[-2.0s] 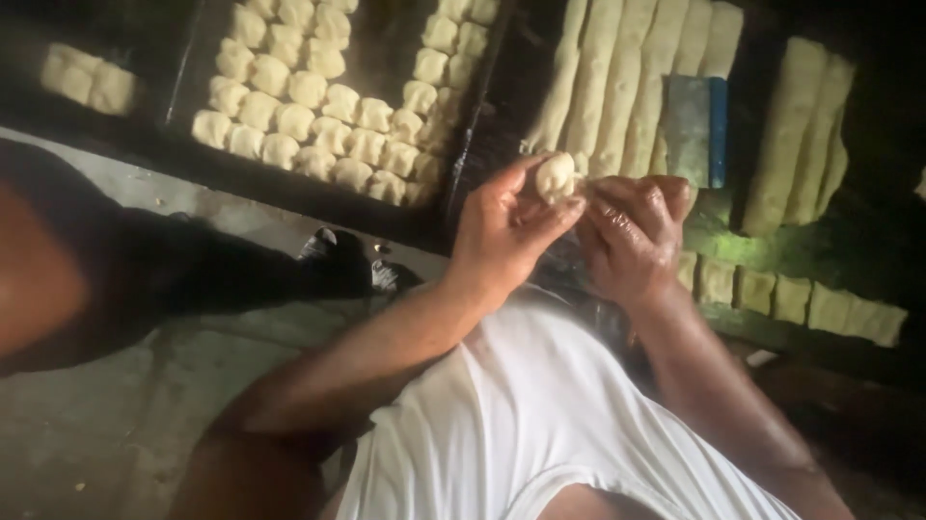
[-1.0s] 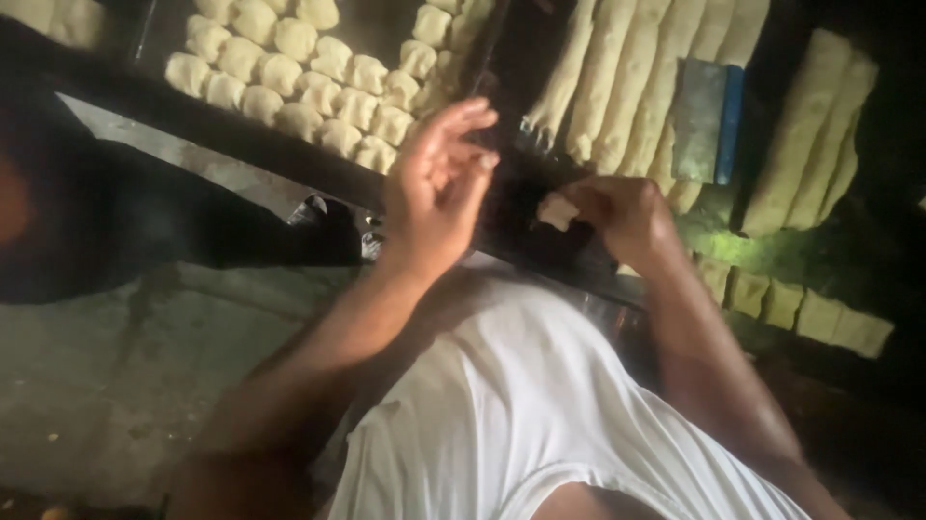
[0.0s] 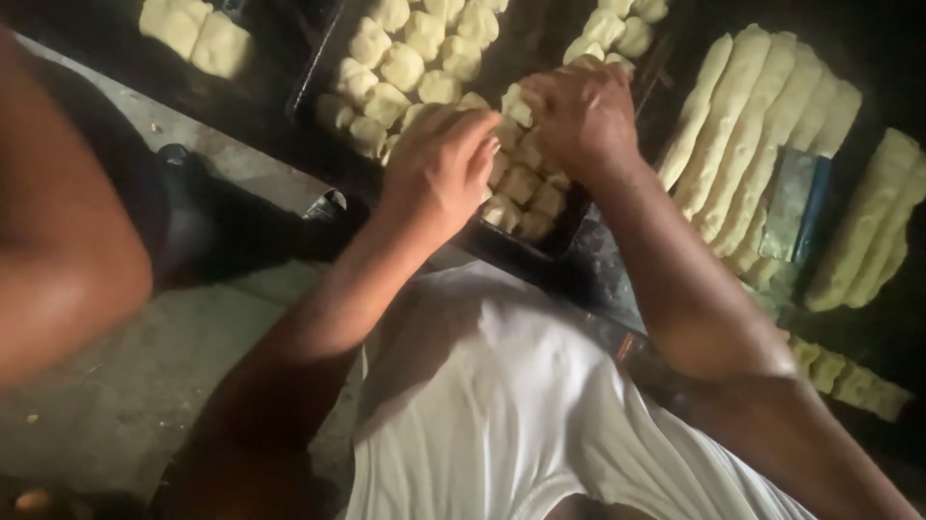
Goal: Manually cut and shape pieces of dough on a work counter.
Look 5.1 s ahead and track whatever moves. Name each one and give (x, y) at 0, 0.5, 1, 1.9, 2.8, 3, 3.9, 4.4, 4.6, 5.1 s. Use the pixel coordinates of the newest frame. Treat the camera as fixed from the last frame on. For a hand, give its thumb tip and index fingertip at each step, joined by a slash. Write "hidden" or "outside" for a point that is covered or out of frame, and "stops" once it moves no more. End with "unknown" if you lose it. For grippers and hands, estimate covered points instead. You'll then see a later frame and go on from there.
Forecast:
small dough piece: (519, 104) (511, 82) (502, 59) stops
small dough piece: (742, 329) (742, 329) (711, 295) (492, 121) (712, 225) (714, 239) (761, 276) (743, 247) (738, 245) (686, 260)
thin torn dough strip: (696, 110) (696, 110) (696, 110) (701, 87) (679, 106) stops
left hand: (493, 142)/(492, 117) (549, 91)/(550, 89) (643, 216)/(667, 187) (488, 144)/(478, 97) (691, 254)/(701, 229) (707, 267)/(697, 251) (722, 298)/(716, 281) (707, 260)/(727, 231) (714, 259)/(724, 233) (664, 246)/(668, 174)
right hand: (528, 92)/(525, 86) (761, 200)/(750, 185) (711, 301)/(727, 296) (639, 160)/(639, 145) (708, 213)/(728, 197) (705, 229)/(706, 217) (742, 273)/(733, 242) (692, 286)/(741, 264) (713, 278)/(730, 274) (677, 263)/(681, 240)

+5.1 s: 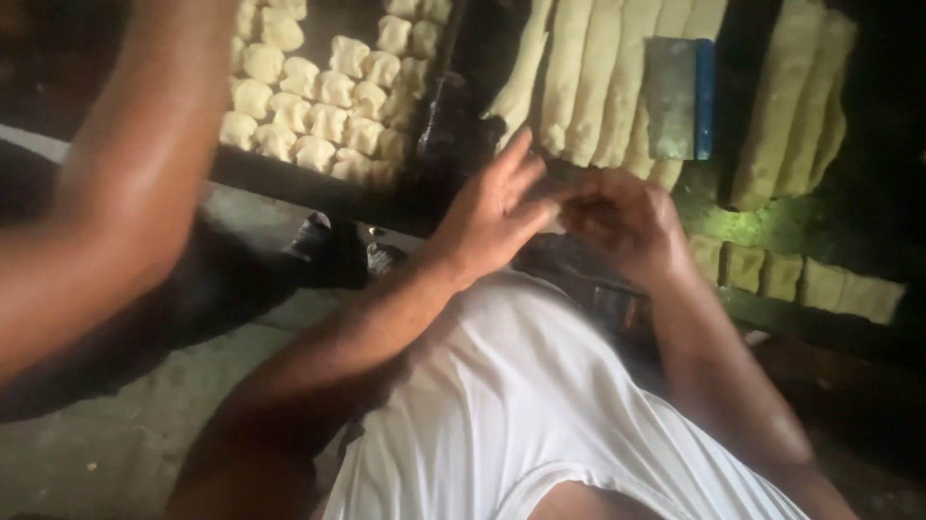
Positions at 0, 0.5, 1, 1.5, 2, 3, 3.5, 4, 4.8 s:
small dough piece: (556, 214) (535, 214) (317, 89) (310, 99) (216, 54) stops
small dough piece: (705, 259) (705, 259) (705, 259) (705, 259) (705, 259) (460, 193) (357, 142) (490, 181) (519, 215)
thin torn dough strip: (525, 69) (525, 69) (525, 69) (525, 69) (525, 69) (525, 69) (487, 71) (440, 67) (440, 67)
left hand: (546, 206)/(532, 136) (390, 178)/(380, 129) (267, 201)/(246, 166) (250, 202)/(232, 172) (276, 189)/(261, 164) (441, 199)/(447, 178) (317, 160)/(293, 112) (438, 202)/(447, 177) (464, 194)/(468, 187)
right hand: (569, 219)/(565, 195) (553, 210)/(553, 196) (365, 81)/(368, 72) (336, 93)/(342, 81) (570, 97)/(575, 107) (507, 186)/(500, 173) (478, 185)/(478, 172) (466, 168)/(477, 141) (499, 208)/(495, 196)

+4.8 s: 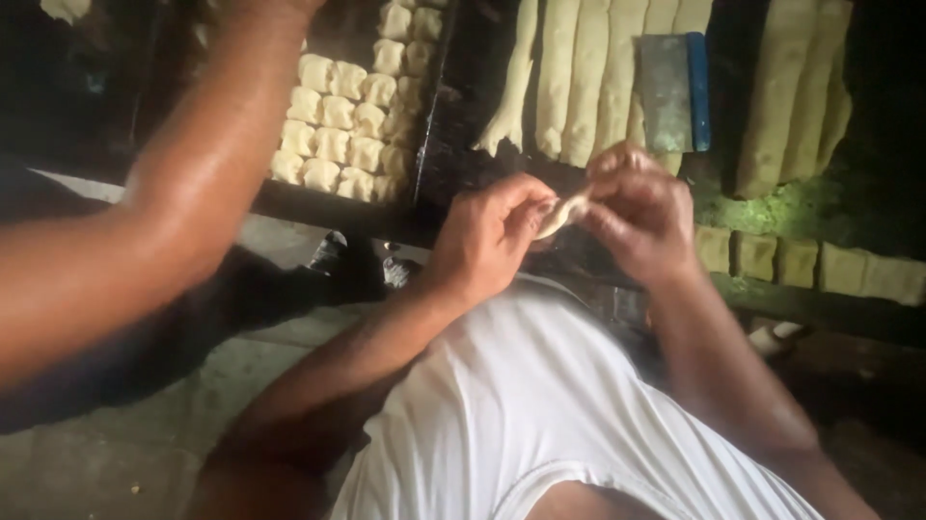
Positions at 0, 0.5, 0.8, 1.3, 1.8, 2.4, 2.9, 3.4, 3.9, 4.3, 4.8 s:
small dough piece: (561, 215) (584, 208) (564, 194) (503, 165) (536, 171) (533, 186) (530, 219) (518, 229) (443, 155) (380, 86) (360, 98)
left hand: (544, 200)/(547, 194) (571, 233)/(579, 182) (565, 219)/(579, 180) (519, 174)/(511, 141) (545, 183)/(545, 151) (534, 204)/(539, 160) (526, 196)/(488, 111) (390, 184)/(382, 146) (337, 209)/(326, 175) (312, 222)/(298, 187) (289, 223)/(269, 189)
right hand: (572, 211)/(572, 200) (581, 204)/(602, 188) (582, 230)/(587, 217) (565, 286)/(556, 252) (584, 223)/(596, 181) (568, 219)/(568, 209) (558, 192)/(547, 182) (535, 248)/(526, 221) (507, 131)/(486, 126) (411, 71)/(410, 58) (401, 82)/(392, 72)

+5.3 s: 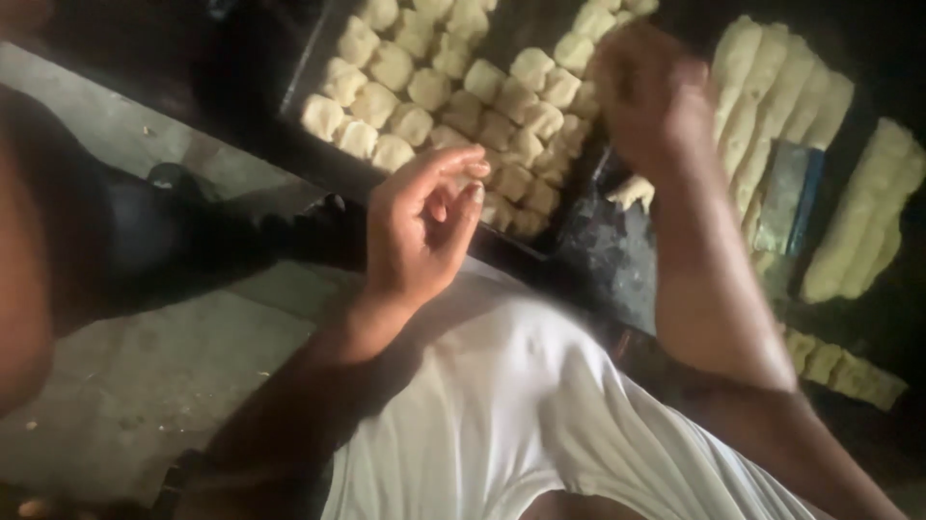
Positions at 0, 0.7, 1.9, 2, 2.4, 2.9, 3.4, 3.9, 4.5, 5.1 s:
small dough piece: hidden (782, 334) (555, 185) (578, 178) (649, 242) (652, 248) (691, 257) (696, 251) (687, 275) (617, 270)
left hand: (476, 188)/(476, 151) (639, 236)/(658, 211) (551, 193)/(557, 172) (569, 201)/(574, 161) (645, 264)/(658, 245) (638, 231)/(658, 227) (688, 284)/(674, 263) (667, 269)/(686, 243) (657, 266)/(656, 253) (600, 210)/(614, 139)
right hand: (590, 70)/(594, 62) (780, 328)/(790, 305) (576, 285)/(564, 269) (593, 282)/(580, 261) (661, 238)/(678, 223) (630, 280)/(668, 246) (681, 251)/(688, 220) (672, 278)/(711, 262) (690, 259)/(698, 246) (646, 252)/(649, 231)

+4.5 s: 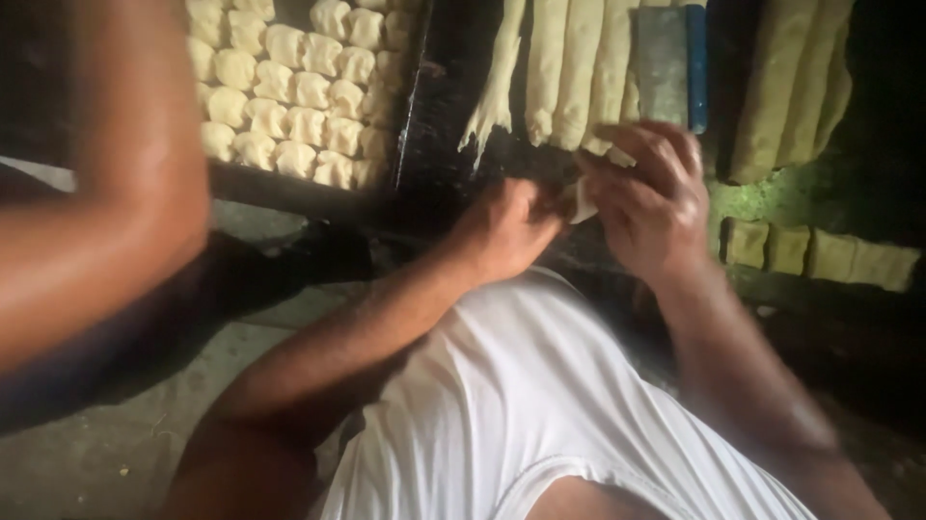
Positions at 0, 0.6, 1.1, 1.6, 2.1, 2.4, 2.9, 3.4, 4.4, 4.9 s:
small dough piece: (582, 199) (545, 216) (475, 177) (315, 53) (302, 51) (286, 41) (255, 23) stops
small dough piece: (745, 243) (745, 243) (745, 243) (745, 243) (745, 243) (745, 243) (745, 243) (652, 253) (560, 206) (518, 195)
left hand: (568, 200)/(566, 188) (473, 163)/(457, 90) (324, 194)/(305, 147) (269, 229)/(224, 183) (271, 229)/(247, 191) (280, 225)/(254, 190) (352, 188)/(353, 153) (567, 233)/(575, 187) (556, 237)/(532, 229) (526, 210)/(535, 184)
right hand: (580, 183)/(575, 167) (569, 190)/(567, 168) (473, 178)/(480, 137) (344, 66)/(325, 15) (329, 60)/(319, 28) (319, 100)/(300, 30) (764, 154)/(760, 153) (673, 254)/(693, 226) (574, 197)/(556, 169) (521, 258)/(547, 216)

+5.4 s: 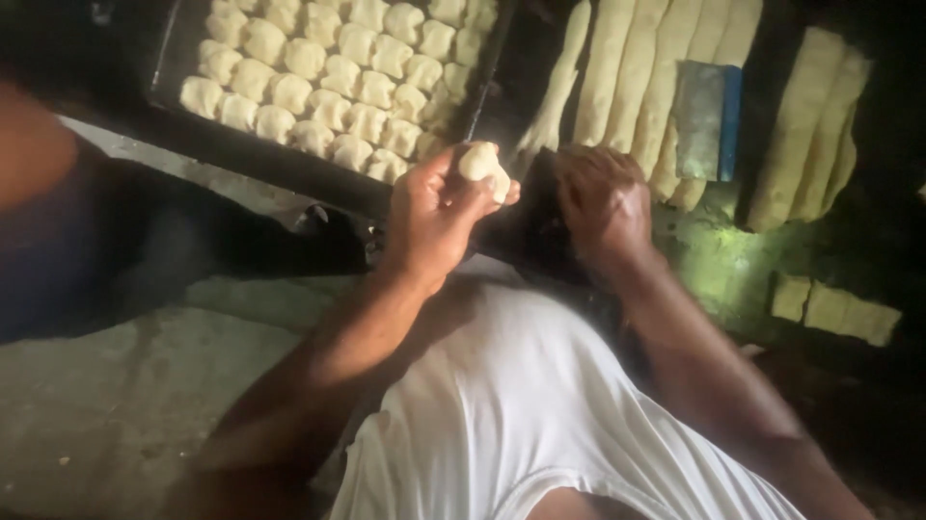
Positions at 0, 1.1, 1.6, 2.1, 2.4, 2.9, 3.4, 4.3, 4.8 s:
small dough piece: (483, 168) (580, 180) (572, 228) (573, 225) (465, 177) (404, 12) (419, 56) (426, 6) (426, 6)
small dough piece: (790, 298) (790, 298) (790, 298) (790, 298) (790, 298) (790, 298) (790, 298) (790, 298) (647, 294)
left hand: (495, 178)/(499, 155) (591, 201)/(595, 184) (572, 216)/(571, 171) (471, 198)/(479, 163) (413, 215)/(415, 188) (334, 248)/(329, 217) (347, 233)/(340, 208) (465, 214)/(476, 195) (631, 286)/(635, 247)
right hand: (563, 171)/(559, 154) (599, 225)/(604, 210) (590, 234)/(586, 212) (590, 209)/(582, 207) (501, 177)/(486, 154) (424, 15)/(418, 0) (451, 58)/(445, 29) (792, 298)/(779, 273) (666, 295)/(680, 266)

